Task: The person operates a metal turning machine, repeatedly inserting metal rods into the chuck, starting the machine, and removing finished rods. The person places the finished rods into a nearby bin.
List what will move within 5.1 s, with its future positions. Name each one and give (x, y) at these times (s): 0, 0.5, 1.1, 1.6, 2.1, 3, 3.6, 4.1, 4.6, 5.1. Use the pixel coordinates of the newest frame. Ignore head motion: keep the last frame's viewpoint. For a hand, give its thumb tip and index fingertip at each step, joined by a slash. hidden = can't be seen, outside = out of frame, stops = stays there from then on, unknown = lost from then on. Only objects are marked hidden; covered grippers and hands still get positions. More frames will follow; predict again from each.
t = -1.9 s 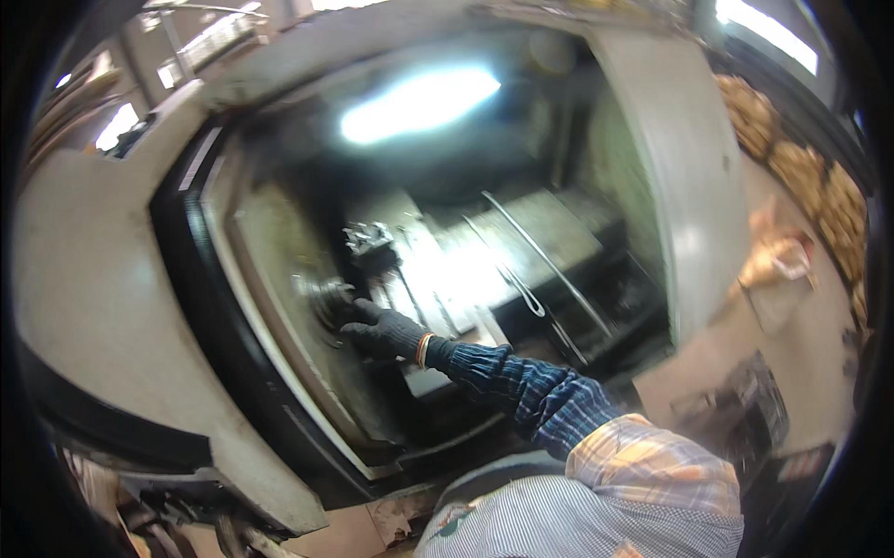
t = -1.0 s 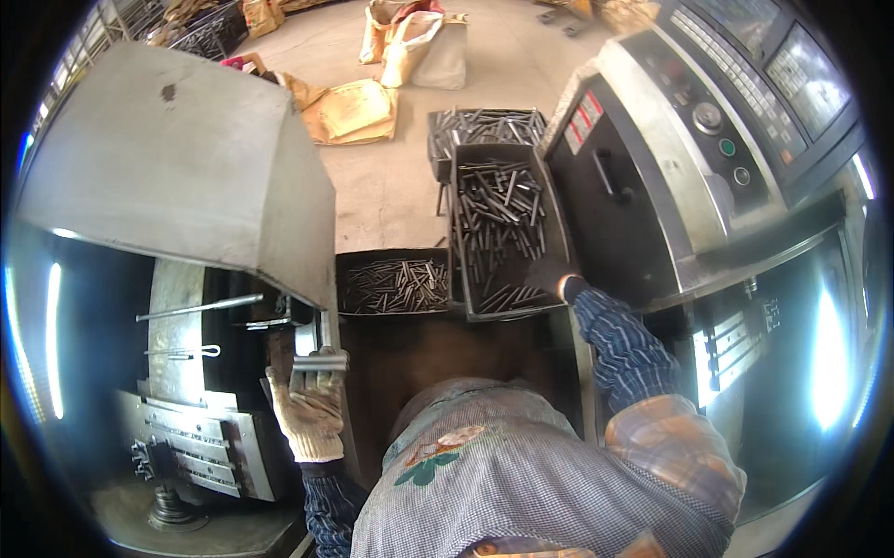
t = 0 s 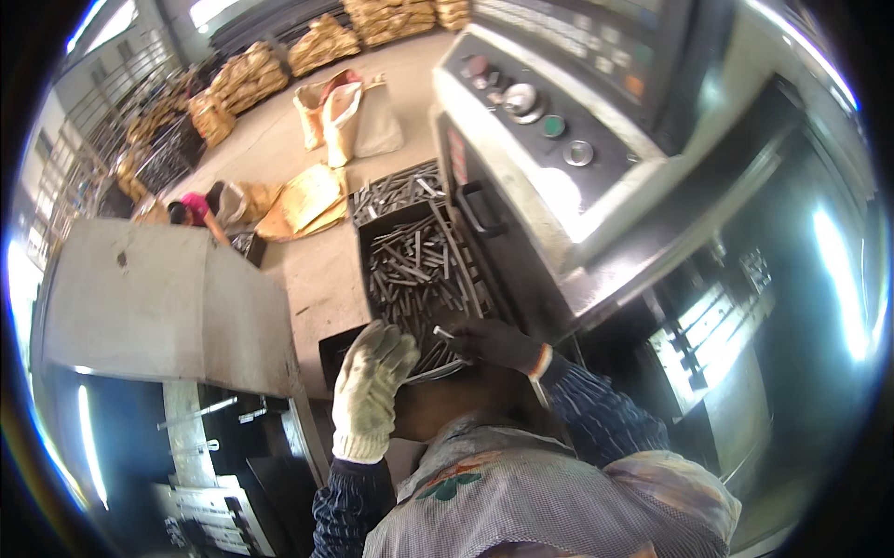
short steel rod: (446, 335) (684, 375) (684, 460) (732, 335) (714, 276) hidden hidden hidden hidden hidden
short steel rod: hidden (738, 263) (735, 303) (730, 337) hidden hidden (548, 262) (243, 389) (211, 477) (218, 455)
short steel rod: hidden hidden hidden hidden hidden hidden hidden hidden outside (183, 532)
left hand: (364, 354)/(379, 327) (673, 345)/(675, 326) (714, 260)/(711, 244) (744, 347)/(759, 325) (531, 150)/(518, 112) (574, 152)/(567, 120) (551, 272)/(553, 233) (228, 405)/(214, 359) (162, 487)/(158, 466) (211, 555)/outside
right hand: (449, 347)/(447, 340) (677, 394)/(678, 378) (689, 457)/(712, 443) (742, 348)/(744, 347) (717, 282)/(724, 286) (706, 254)/(722, 246) (744, 245)/(747, 242) (312, 375)/(303, 346) (219, 470)/(212, 462) (219, 439)/(217, 437)

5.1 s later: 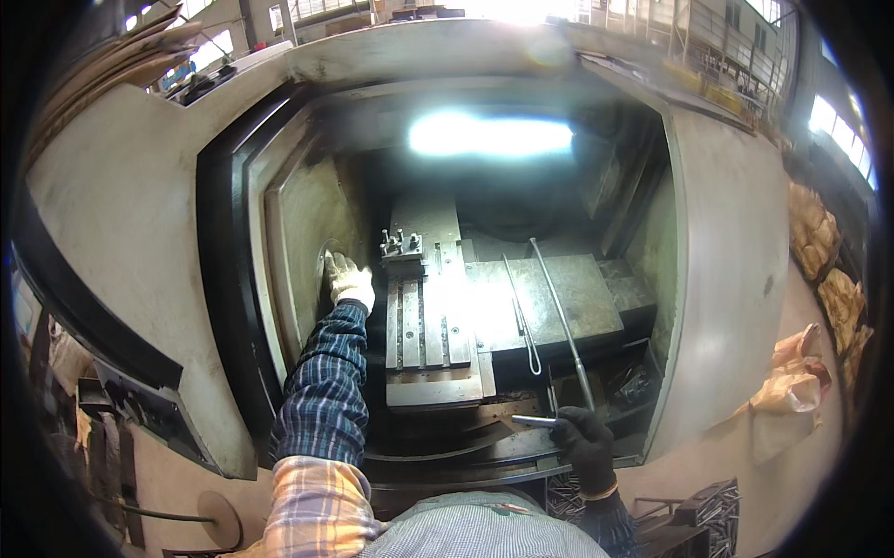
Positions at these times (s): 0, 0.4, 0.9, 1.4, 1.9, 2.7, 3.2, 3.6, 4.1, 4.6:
short steel rod: (536, 421) (532, 393) (414, 303) (375, 286) (366, 281) (363, 283) hidden hidden hidden hidden
short steel rod: (401, 287) (425, 279) (359, 401) hidden hidden hidden (463, 457) (513, 483) (512, 526) outside
left hand: (365, 278)/(355, 265) (429, 285)/(427, 279) (378, 398)/(360, 395) (156, 457)/(135, 448) (157, 439)/(139, 424) (295, 460)/(290, 439) (492, 453)/(511, 434) (540, 481)/(559, 464) (538, 528)/(554, 515) outside
right hand: (558, 426)/(558, 416) (557, 397)/(556, 388) (436, 303)/(433, 298) (393, 273)/(387, 278) (346, 291)/(378, 279) (365, 326)/(383, 298) (615, 513)/(630, 491) outside (622, 541)/(618, 543) outside

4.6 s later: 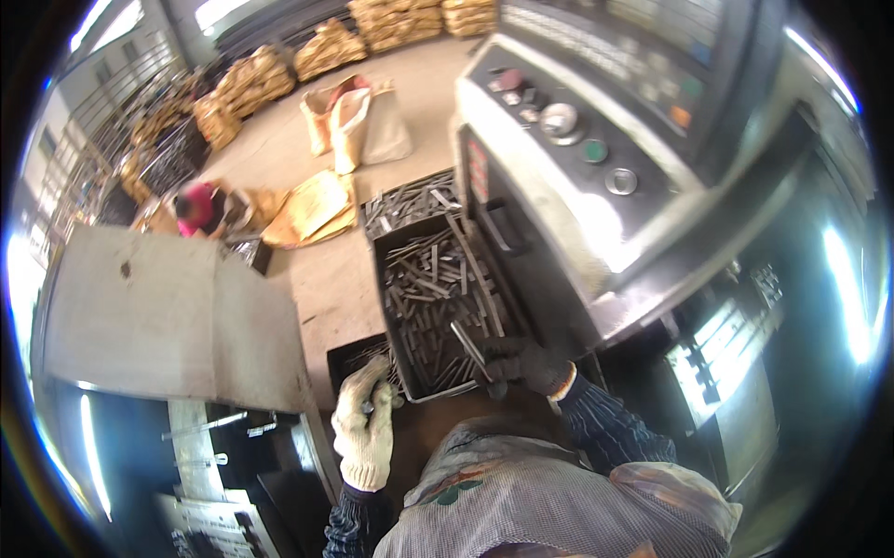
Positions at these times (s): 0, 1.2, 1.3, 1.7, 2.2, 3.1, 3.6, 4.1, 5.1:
short steel rod: hidden hidden hidden (751, 343) (729, 314) (636, 218) (425, 353) (201, 480) (215, 468)
short steel rod: (471, 349) (747, 403) (750, 396) (748, 314) hidden hidden hidden hidden hidden
left hand: (383, 387)/(382, 366) (717, 264)/(727, 246) (718, 288)/(721, 273) (742, 349)/(754, 331) (603, 193)/(597, 171) (644, 222)/(638, 185) (451, 344)/(444, 309) (220, 474)/(205, 449) outside
right hand: (486, 370)/(472, 358) (756, 420)/(756, 412) (759, 417)/(759, 409) (758, 331)/(758, 326) (733, 287)/(728, 280) (732, 273)/(725, 259) (749, 270)/(749, 254) (257, 474)/(240, 463) (213, 450)/(213, 450)

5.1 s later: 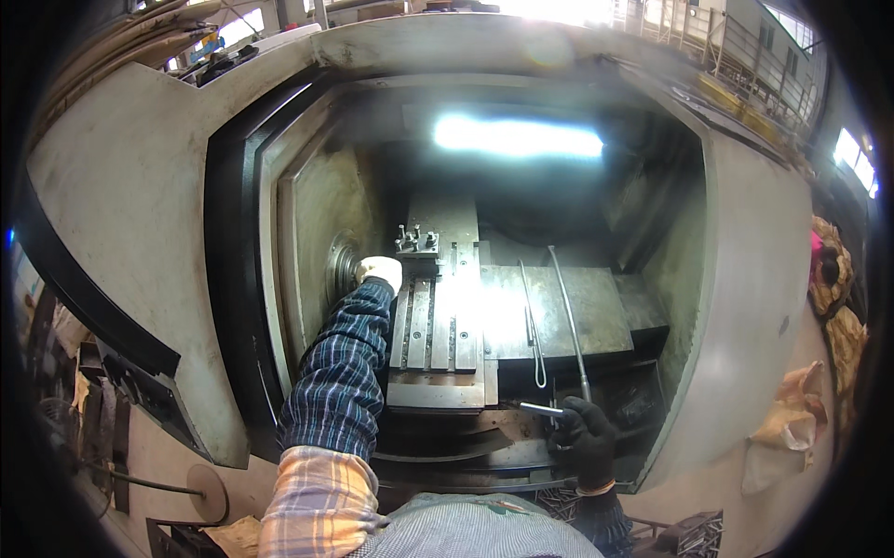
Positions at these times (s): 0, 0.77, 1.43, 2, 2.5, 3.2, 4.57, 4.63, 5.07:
short steel rod: (543, 410) (397, 280) (393, 277) (385, 276) (383, 277) (379, 278) hidden hidden hidden
short steel rod: hidden (158, 460) hidden hidden hidden (170, 458) outside outside hidden
short steel rod: hidden hidden hidden hidden hidden (161, 448) outside outside outside
left hand: (390, 275)/(385, 273) (163, 468)/(159, 422) (150, 414)/(132, 405) (150, 418)/(136, 407) (171, 455)/(152, 448) (166, 419)/(153, 410) outside outside unknown
right hand: (566, 412)/(564, 403) (409, 278)/(410, 272) (402, 268)/(406, 264) (366, 281)/(374, 274) (355, 273)/(366, 259) (397, 299)/(394, 284) (616, 551)/(613, 555) (609, 552)/(607, 556) outside

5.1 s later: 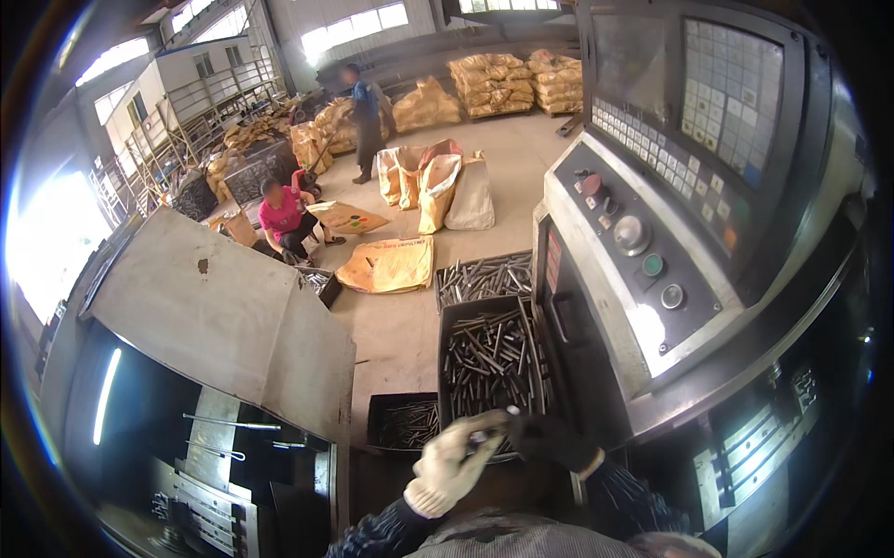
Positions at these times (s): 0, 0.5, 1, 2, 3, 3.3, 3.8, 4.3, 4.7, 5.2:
short steel rod: (475, 441) hidden hidden (697, 365) hidden hidden hidden (474, 432) (292, 482) hidden
short steel rod: (479, 435) hidden hidden (707, 362) hidden hidden hidden (483, 424) (296, 476) hidden
short steel rod: hidden hidden hidden (700, 420) (680, 354) (673, 335) (653, 360) (486, 440) (304, 485) (216, 480)
short steel rod: (515, 414) (647, 487) (754, 524) (777, 401) hidden hidden hidden hidden hidden hidden
left hand: (497, 436)/(498, 413) (727, 451)/(737, 442) (752, 379)/(761, 358) (719, 373)/(711, 347) (633, 310)/(638, 274) (674, 339)/(678, 303) (656, 372)/(660, 335) (492, 435)/(484, 400) (308, 482)/(290, 459) (192, 483)/(188, 474)
right hand: (516, 445)/(515, 442) (722, 494)/(724, 492) (742, 529)/(744, 526) (790, 396)/(790, 397) (775, 375)/(766, 364) (779, 388)/(785, 380) (784, 360)/(790, 345) (724, 331)/(734, 303) (360, 473)/(343, 448) (228, 482)/(225, 475)

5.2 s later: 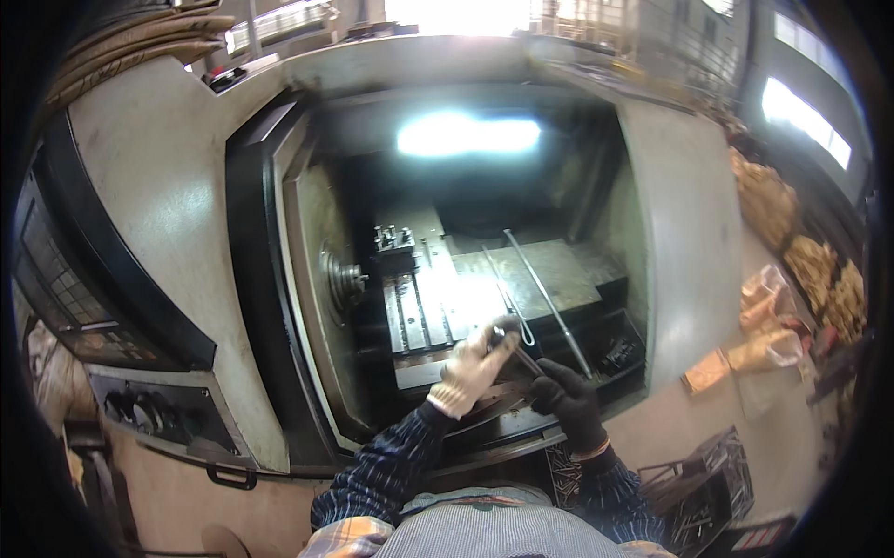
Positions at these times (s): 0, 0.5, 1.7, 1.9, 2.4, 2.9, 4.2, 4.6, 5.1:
short steel rod: (365, 278) hidden (302, 449) (250, 500) (249, 477) (249, 454) hidden (502, 472) hidden
short steel rod: hidden hidden (241, 438) hidden hidden hidden hidden (508, 469) hidden
short steel rod: hidden hidden (244, 427) hidden hidden hidden hidden (496, 472) hidden
short steel rod: (525, 359) (531, 350) (382, 281) (378, 281) hidden hidden hidden hidden hidden
left hand: (511, 337)/(512, 319) (357, 284)/(346, 277) (247, 438)/(232, 409) (190, 473)/(180, 457) (197, 434)/(177, 425) (253, 443)/(229, 433) (289, 457)/(277, 435) (519, 428)/(527, 438) (609, 427)/(610, 445)
right hand: (540, 383)/(537, 366) (546, 351)/(544, 342) (397, 273)/(394, 273) (392, 267)/(390, 271) (372, 290)/(365, 275) (365, 270)/(363, 266) (479, 407)/(476, 387) (620, 488)/(627, 477) (653, 522)/(663, 526)

